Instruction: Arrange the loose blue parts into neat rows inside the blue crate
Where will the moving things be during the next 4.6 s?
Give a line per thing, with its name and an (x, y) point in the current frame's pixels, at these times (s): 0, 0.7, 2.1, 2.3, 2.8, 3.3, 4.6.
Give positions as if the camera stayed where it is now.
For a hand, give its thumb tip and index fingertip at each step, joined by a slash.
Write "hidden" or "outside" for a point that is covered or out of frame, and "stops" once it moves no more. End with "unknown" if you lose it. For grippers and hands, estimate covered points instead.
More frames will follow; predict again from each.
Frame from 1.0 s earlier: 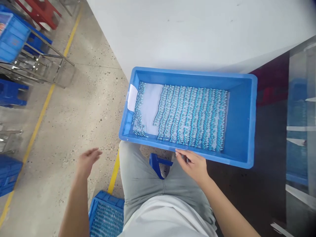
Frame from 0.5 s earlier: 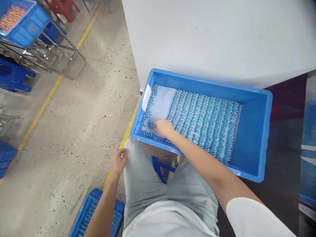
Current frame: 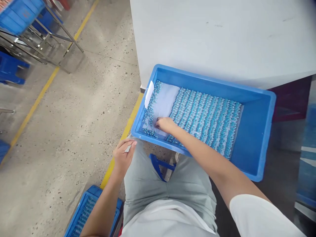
bunch of small blue parts: (149, 130) (151, 122) hidden (159, 123) (161, 125) (161, 124) (164, 123)
left hand: (135, 142)/(135, 143) (157, 126)/(157, 125) unknown
right hand: (155, 127)/(157, 124) (208, 151)/(209, 146) (205, 148)/(202, 145) stops

